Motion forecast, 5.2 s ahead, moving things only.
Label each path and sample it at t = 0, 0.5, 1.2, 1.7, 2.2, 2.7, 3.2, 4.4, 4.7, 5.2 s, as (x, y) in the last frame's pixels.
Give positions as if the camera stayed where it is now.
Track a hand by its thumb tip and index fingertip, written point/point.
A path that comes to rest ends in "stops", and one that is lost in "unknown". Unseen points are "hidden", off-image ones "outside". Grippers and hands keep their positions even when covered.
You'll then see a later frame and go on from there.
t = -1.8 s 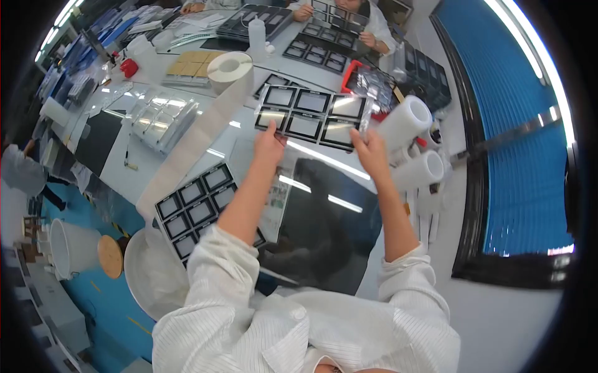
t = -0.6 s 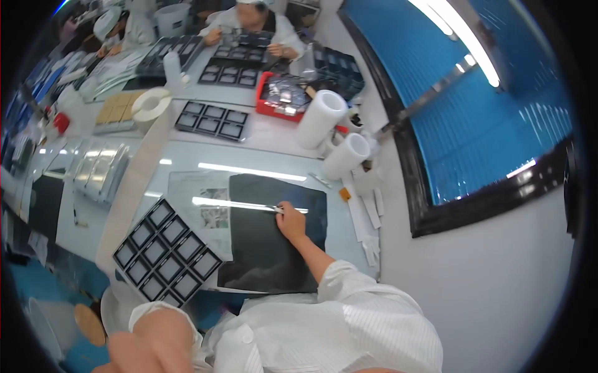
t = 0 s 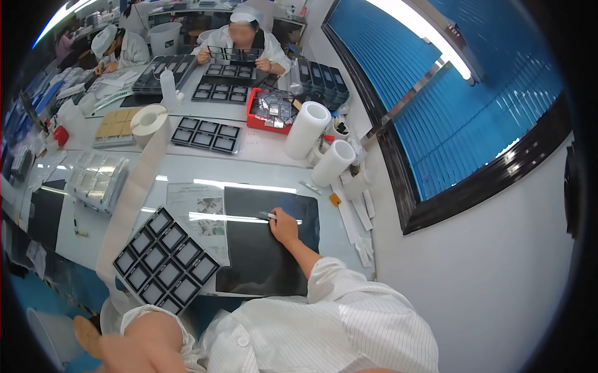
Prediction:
clear sheet with twelve black frames: (165, 263) (165, 263) (165, 263) (164, 263) (248, 248) (286, 260) (292, 261) (288, 272) (288, 273) (289, 267)
right hand: (274, 218)/(274, 213) (269, 213)/(272, 207) (225, 221)/(220, 216) (172, 204)/(175, 197) (243, 180)/(236, 172) (269, 292)/(272, 266) (281, 274)/(287, 273) (308, 270)/(313, 268) (307, 278)/(310, 274) (301, 277)/(296, 268)

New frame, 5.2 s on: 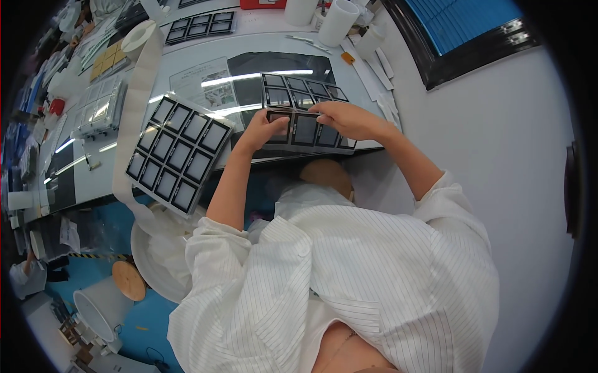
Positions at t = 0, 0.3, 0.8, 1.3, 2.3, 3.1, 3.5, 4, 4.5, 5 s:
clear sheet with twelve black frames: (306, 112) (308, 118) (307, 131) (305, 131) (314, 132) (304, 131) (308, 131) (301, 116) (312, 130) (308, 134)
thin clear plastic strip: hidden hidden hidden (323, 92) (305, 82) (311, 74) (319, 76) (369, 82) (357, 108) (340, 112)
left hand: (287, 119)/(290, 112) (285, 133)/(288, 120) (280, 120)/(284, 122) (281, 123)/(282, 117) (289, 135)/(292, 126) (276, 119)/(281, 116) (280, 124)/(285, 119) (272, 120)/(277, 115) (280, 125)/(285, 121) (275, 130)/(282, 124)
right hand: (321, 120)/(315, 113) (317, 113)/(313, 112) (317, 110)/(312, 113) (333, 80)/(329, 93) (318, 76)/(324, 86) (304, 65)/(312, 64) (324, 67)/(329, 62) (374, 89)/(372, 71) (371, 96)/(361, 102) (353, 118)/(348, 113)

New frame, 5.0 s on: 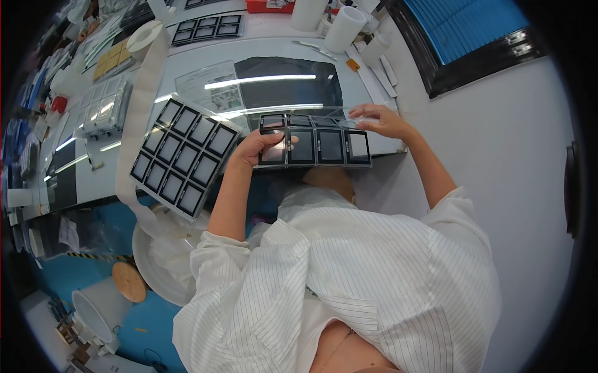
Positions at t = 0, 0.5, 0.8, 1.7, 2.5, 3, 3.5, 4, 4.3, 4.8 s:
clear sheet with twelve black frames: (314, 140) (320, 149) (321, 151) (280, 174) (234, 278) (249, 313) (256, 340) (254, 337) (253, 340) (260, 345)
thin clear plastic strip: (346, 119) (373, 79) (376, 84) (401, 55) (188, 211) (196, 343) hidden hidden hidden hidden
thin clear plastic strip: hidden hidden hidden hidden hidden hidden hidden (250, 350) (249, 351) (156, 306)
left hand: (282, 135)/(288, 130) (285, 148)/(292, 130) (284, 159)/(296, 137) (250, 174)/(258, 160) (259, 253)/(252, 232) (266, 324)/(261, 318) (259, 349)/(255, 346) (254, 346)/(246, 344) (254, 348)/(246, 347) (280, 359)/(275, 357)
right hand: (358, 125)/(353, 120) (394, 64)/(375, 75) (397, 60)/(377, 79) (420, 50)/(397, 55) (183, 204)/(180, 211) (193, 342)/(198, 341) (244, 352)/(240, 354) (249, 353)/(247, 350) (248, 353)/(251, 349) (143, 304)/(150, 311)

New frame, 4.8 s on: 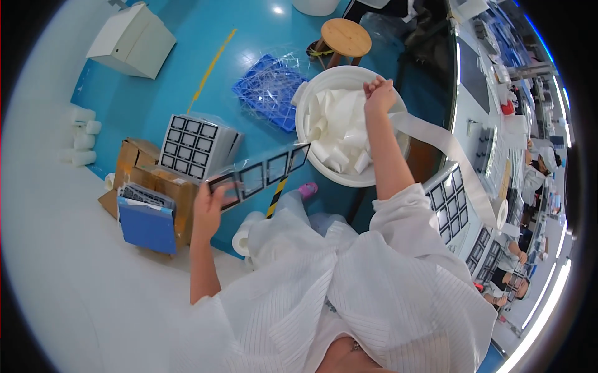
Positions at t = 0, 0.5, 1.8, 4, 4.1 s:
clear sheet with twelve black frames: (261, 174) (203, 185) (425, 235) (437, 280) (437, 280)
thin clear plastic strip: (366, 86) (301, 52) hidden hidden hidden
left hand: (223, 187)/(225, 178) (190, 211)/(189, 203) (354, 95)/(383, 139) (389, 226)/(390, 227) (382, 219)/(383, 220)
right hand: (380, 77)/(369, 76) (309, 41)/(305, 46) (474, 256)/(473, 250) (396, 218)/(395, 214) (386, 210)/(386, 206)

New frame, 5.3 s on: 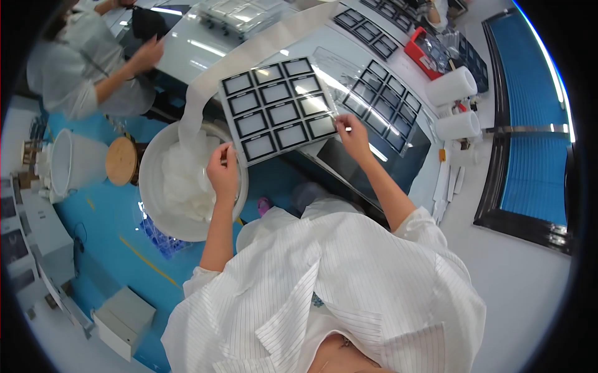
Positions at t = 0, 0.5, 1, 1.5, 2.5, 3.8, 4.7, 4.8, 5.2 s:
left hand: (232, 149)/(229, 145) (257, 139)/(239, 126) (239, 129)/(229, 125) (222, 127)/(223, 128) (209, 134)/(207, 136) (220, 129)/(216, 128) (286, 122)/(283, 110) (292, 125)/(285, 111) (306, 132)/(294, 115)
right hand: (336, 125)/(336, 120) (314, 119)/(333, 110) (324, 108)/(335, 112) (339, 105)/(341, 106) (432, 141)/(432, 142) (419, 108)/(421, 111) (333, 81)/(335, 70) (307, 75)/(312, 59) (299, 78)/(306, 59)

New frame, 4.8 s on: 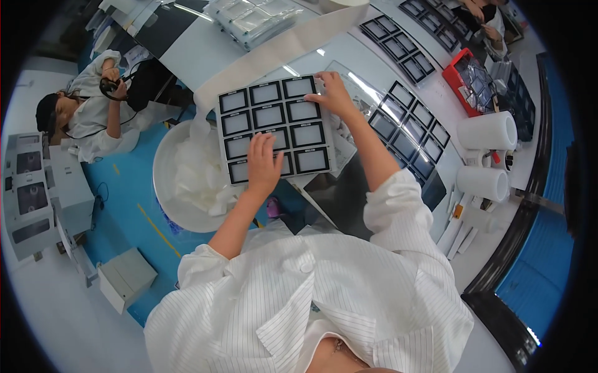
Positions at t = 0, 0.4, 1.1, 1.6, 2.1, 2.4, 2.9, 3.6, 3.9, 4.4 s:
left hand: (279, 153)/(272, 139) (294, 162)/(282, 143) (296, 159)/(284, 142) (295, 159)/(284, 144) (296, 159)/(285, 144) (294, 160)/(284, 145) (308, 128)/(302, 117) (308, 77)/(305, 77) (237, 81)/(230, 79) (209, 107)/(207, 103)
right hand: (307, 96)/(317, 76) (301, 97)/(312, 75) (301, 83)/(315, 72) (302, 91)/(316, 70) (306, 90)/(316, 69) (306, 83)/(316, 64) (330, 81)/(323, 77) (319, 92)/(314, 100) (326, 93)/(321, 98) (321, 100)/(324, 100)

